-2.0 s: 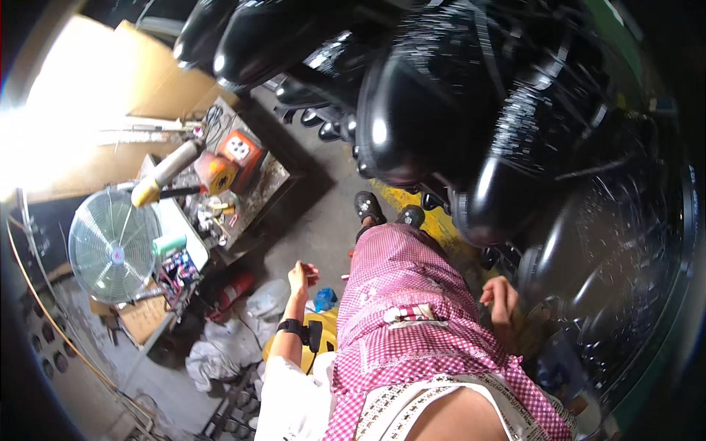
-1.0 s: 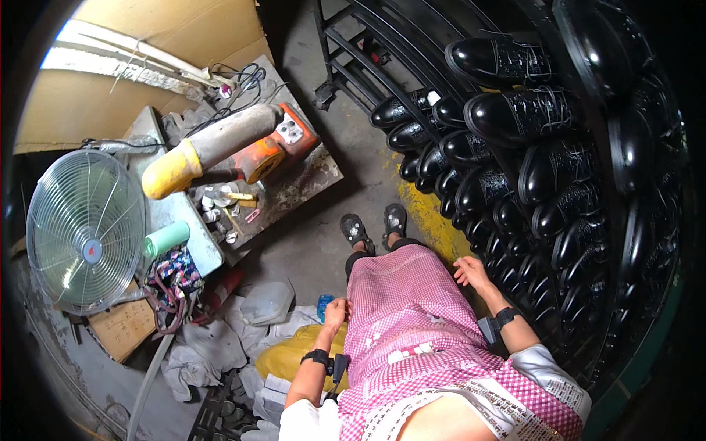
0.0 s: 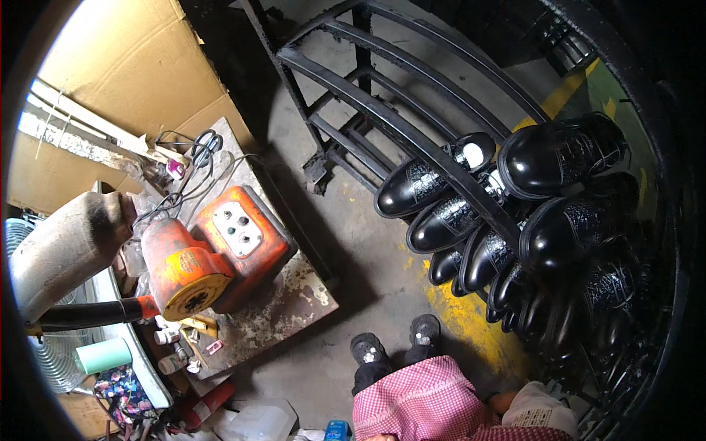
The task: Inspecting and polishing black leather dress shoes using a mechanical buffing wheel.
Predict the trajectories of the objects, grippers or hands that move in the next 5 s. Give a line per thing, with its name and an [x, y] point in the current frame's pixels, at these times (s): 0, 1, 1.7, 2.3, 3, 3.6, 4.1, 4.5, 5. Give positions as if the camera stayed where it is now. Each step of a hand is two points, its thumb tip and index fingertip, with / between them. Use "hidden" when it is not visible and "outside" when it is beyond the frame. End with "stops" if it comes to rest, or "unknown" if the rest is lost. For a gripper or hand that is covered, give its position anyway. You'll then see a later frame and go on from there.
black leather dress shoe: [622, 334] [622, 334] [622, 334] [622, 334] [622, 334] [622, 334] [622, 334] [612, 282] [591, 240]
left hand: [387, 432]/[385, 437] [370, 415]/[366, 424] [348, 432]/[354, 433] unknown
right hand: [481, 381]/[480, 382] [466, 340]/[461, 337] [466, 392]/[470, 371] [404, 411]/[413, 391] [399, 410]/[409, 392] [390, 409]/[397, 390] [460, 410]/[489, 385] [638, 275]/[655, 253] [630, 198]/[638, 189]

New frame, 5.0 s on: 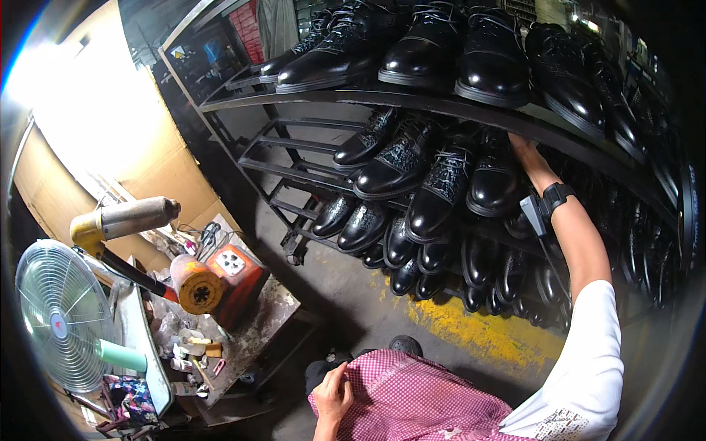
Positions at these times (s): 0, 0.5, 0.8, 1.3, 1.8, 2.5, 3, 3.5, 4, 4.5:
black leather dress shoe: [493, 176] [471, 176] [454, 182] [469, 198] [462, 194] stops
black leather dress shoe: [404, 276] [404, 276] [404, 276] [404, 276] [404, 276] [404, 276] [404, 276] [373, 261] [363, 250] [361, 249]
left hand: [345, 379]/[345, 364] [357, 372]/[358, 354] [355, 372]/[357, 356] [355, 372]/[355, 360] [350, 372]/[349, 361] [342, 380]/[343, 370] [327, 390]/[330, 381] [330, 384]/[337, 377] [331, 383]/[338, 375] [329, 390]/[334, 382]
right hand: [497, 120]/[501, 109] [481, 130]/[481, 127] [458, 115]/[456, 114] [477, 144]/[479, 129] [447, 239]/[444, 219] [414, 309]/[416, 305] [374, 285]/[372, 264] [377, 282]/[375, 271] [372, 253]/[374, 253] [366, 246]/[369, 245]

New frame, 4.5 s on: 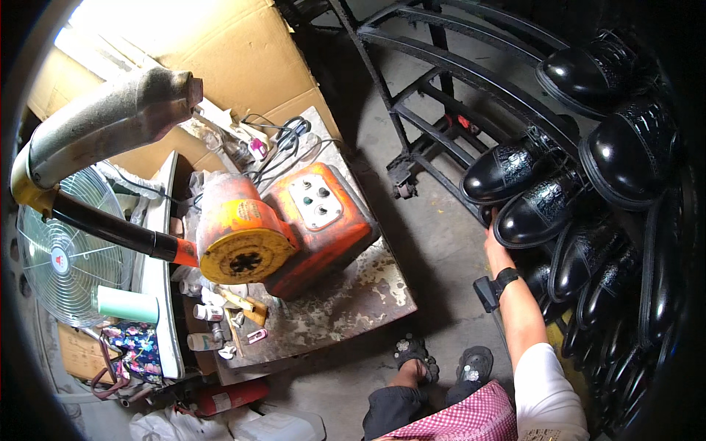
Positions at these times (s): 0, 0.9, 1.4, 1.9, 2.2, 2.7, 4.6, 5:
black leather dress shoe: [490, 215] [475, 325] [507, 364] [485, 429] outside outside outside [448, 405]
right hand: [494, 211]/[495, 209] [519, 349]/[505, 333] [553, 391]/[536, 376] [542, 436]/[525, 418] outside/[511, 440] outside [523, 428]/[534, 361] [527, 408]/[542, 358]

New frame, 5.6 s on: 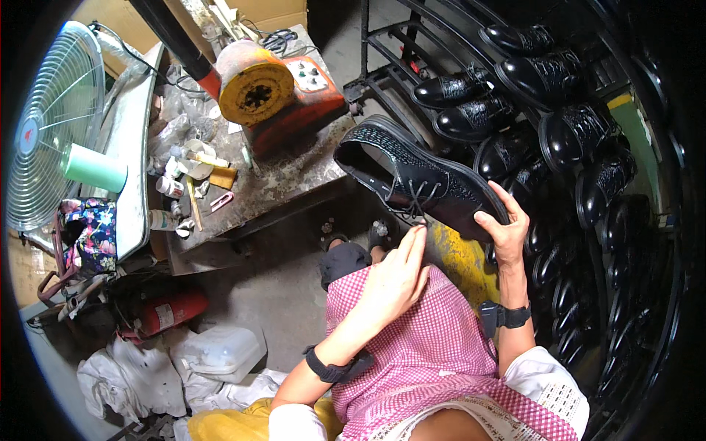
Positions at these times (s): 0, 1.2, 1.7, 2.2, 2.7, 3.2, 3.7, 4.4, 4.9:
black leather dress shoe: [421, 180] outside [371, 27] [359, 28] [358, 33] [416, 130] [439, 212] [419, 130] [419, 130]
left hand: [426, 268]/[421, 227] [381, 280]/[383, 264] [381, 279]/[382, 264] [381, 279]/[383, 264] [380, 279]/[382, 265] [357, 258]/[357, 239] [369, 260]/[354, 224] [369, 269]/[364, 247] [375, 266]/[373, 247]
right hand: [474, 215]/[489, 183] [370, 3]/outside [425, 40]/[436, 32] [418, 44]/[419, 41] [413, 50]/[403, 58] [470, 171]/[455, 170] [468, 240]/[461, 239] [424, 161]/[421, 179] [461, 174]/[456, 179]

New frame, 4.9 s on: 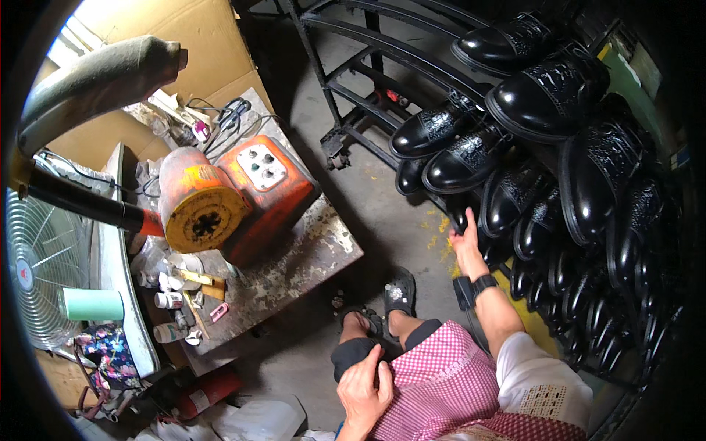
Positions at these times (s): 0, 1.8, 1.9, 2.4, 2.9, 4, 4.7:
black leather dress shoe: [461, 209] [247, 135] [248, 130] [251, 132] [274, 128] [263, 110] [403, 382]
left hand: [383, 363]/[378, 347] [384, 363]/[381, 352] [385, 363]/[381, 351] [385, 362]/[380, 350] [384, 362]/[380, 351] [383, 362]/[379, 350] [326, 341]/[353, 306]
right hand: [469, 208]/[465, 213] [367, 155]/[383, 111] [358, 142]/[370, 104] [357, 139]/[359, 112] [406, 139]/[394, 163] [358, 106]/[336, 122] [496, 333]/[480, 283]

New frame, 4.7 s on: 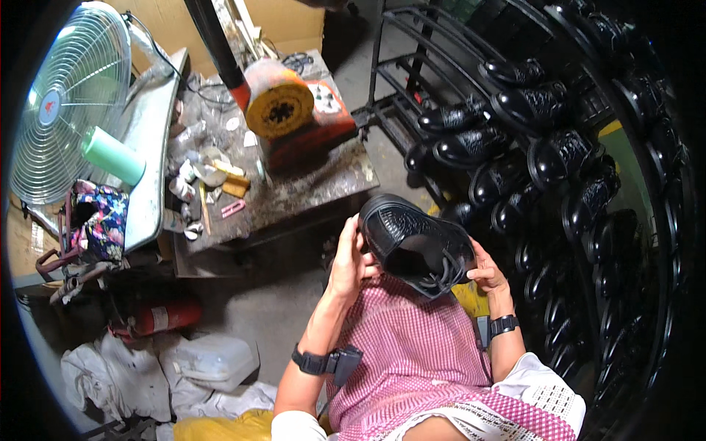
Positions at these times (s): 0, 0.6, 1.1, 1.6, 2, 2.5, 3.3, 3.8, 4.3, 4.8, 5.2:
black leather dress shoe: [417, 245] [434, 244] [449, 207] [441, 185] stops
black leather dress shoe: hidden [469, 211] [469, 211] [469, 211] [458, 199] [466, 228] [394, 368] [423, 310] [422, 263] [417, 160] [398, 81]
left hand: [349, 223]/[370, 211] [381, 243]/[362, 221] [375, 269]/[370, 245] [376, 271]/[373, 251] [378, 269]/[376, 255] [379, 266]/[378, 254] [398, 284]/[359, 223] [355, 293]/[340, 237] [359, 255]/[321, 226] [409, 254]/[400, 228] [386, 282]/[382, 256]
right hand: [471, 279]/[461, 238] [471, 276]/[463, 255] [450, 221]/[445, 220] [444, 214]/[436, 228] [460, 221]/[451, 224] [477, 282]/[469, 284] [488, 287]/[489, 237] [483, 285]/[483, 230] [473, 252]/[476, 217] [455, 227]/[474, 195] [433, 128]/[457, 96]

